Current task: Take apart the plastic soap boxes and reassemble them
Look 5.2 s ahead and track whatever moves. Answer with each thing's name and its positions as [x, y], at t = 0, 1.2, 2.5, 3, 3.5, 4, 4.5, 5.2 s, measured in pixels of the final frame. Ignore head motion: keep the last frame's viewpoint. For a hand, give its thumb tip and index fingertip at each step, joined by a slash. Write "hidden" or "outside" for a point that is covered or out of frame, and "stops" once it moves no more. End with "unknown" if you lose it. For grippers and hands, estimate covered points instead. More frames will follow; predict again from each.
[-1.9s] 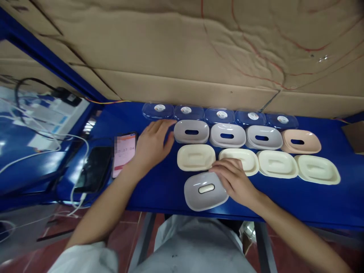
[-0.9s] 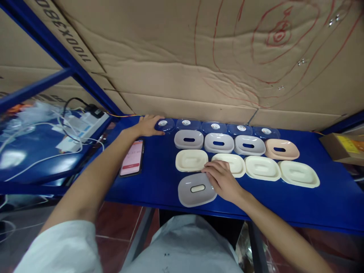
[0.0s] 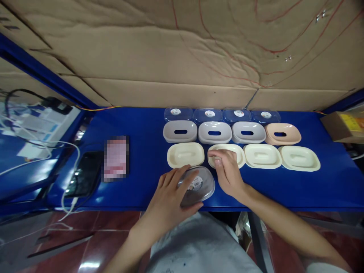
gray soap dish with cream base: [197, 187] [200, 192] [201, 192] [195, 194] [194, 194] [192, 184] [188, 181] [142, 118]
clear lid with sticker: [196, 184] [200, 189] [201, 189] [194, 192] [194, 198] [192, 191] [188, 190] [142, 115]
left hand: [196, 199]/[198, 172] [202, 205]/[204, 177] [202, 204]/[205, 175] [194, 213]/[192, 170] [194, 216]/[188, 181] [177, 205]/[172, 169] [167, 195]/[166, 172] [132, 100]/[133, 109]
right hand: [216, 161]/[206, 155] [205, 173]/[198, 173] [206, 173]/[198, 172] [203, 177]/[196, 175] [199, 193]/[191, 175] [200, 202]/[194, 177] [202, 201]/[196, 170] [202, 186]/[195, 168]

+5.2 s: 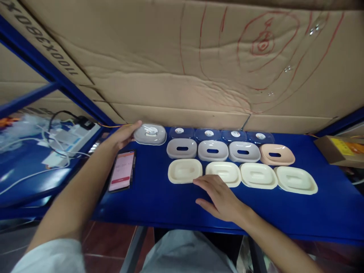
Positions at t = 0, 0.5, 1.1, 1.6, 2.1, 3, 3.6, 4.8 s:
gray slotted soap tray: [182, 149] [182, 149] [182, 149] [182, 147] [182, 157] [184, 167] stops
right hand: [197, 201]/[192, 182] [196, 199]/[189, 190] [194, 186]/[188, 182] [199, 185]/[193, 183] [202, 176]/[197, 171] [200, 179]/[200, 179] [199, 179]/[199, 180] [194, 184]/[190, 179]

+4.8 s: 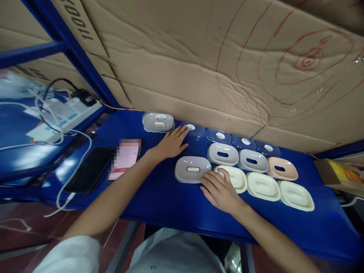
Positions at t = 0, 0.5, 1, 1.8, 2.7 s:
clear lid with sticker: [192, 130] [188, 140] [194, 166] stops
left hand: [187, 145]/[190, 130] [187, 150]/[185, 135] [190, 183]/[196, 156] [190, 186]/[197, 160] [191, 185]/[196, 160]
right hand: [202, 187]/[199, 181] [206, 189]/[199, 181] [210, 183]/[209, 170] [210, 181]/[204, 169] [210, 181]/[205, 165]

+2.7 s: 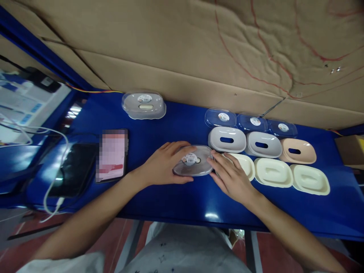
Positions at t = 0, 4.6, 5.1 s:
gray slotted soap tray: [194, 164] [178, 112] [178, 112]
clear lid with sticker: [193, 160] [177, 107] [177, 107]
gray slotted soap tray: [227, 140] hidden [203, 154]
cream soap box base: [239, 166] hidden [203, 153]

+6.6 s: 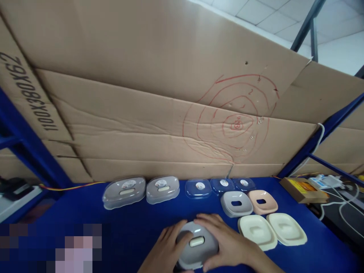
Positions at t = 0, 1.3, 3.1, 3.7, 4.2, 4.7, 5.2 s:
gray slotted soap tray: [197, 244] [196, 245] [194, 238] [196, 239] [197, 241] [200, 261] [197, 197]
clear lid with sticker: [198, 188] [209, 207] [196, 235] [197, 236] [199, 237] [201, 254] [197, 193]
left hand: outside/[192, 237] [185, 265]/[186, 239] unknown
right hand: outside/[195, 223] [212, 225]/[211, 207] [206, 254]/[195, 238] unknown

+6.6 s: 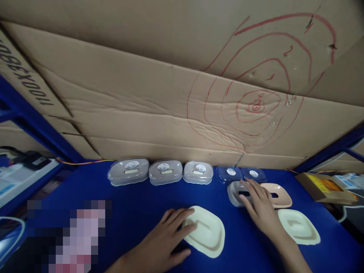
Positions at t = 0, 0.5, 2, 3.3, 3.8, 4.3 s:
gray slotted soap tray: [242, 194] [224, 196] [202, 222] [200, 216] [201, 223] [203, 226]
clear lid with sticker: [229, 174] [229, 174] [229, 174] [229, 174] [230, 189] [229, 203]
cream soap box base: [204, 231] [202, 229] [202, 222] [200, 215] [202, 221] [204, 225]
left hand: [180, 247]/[197, 230] [174, 240]/[195, 227] [182, 241]/[195, 217] [183, 236]/[193, 211] [183, 239]/[196, 218] [182, 245]/[194, 209]
right hand: [240, 196]/[238, 182] [229, 213]/[227, 191] [213, 245]/[207, 215] [217, 224]/[210, 203] [228, 198]/[231, 183] [227, 217]/[226, 194]

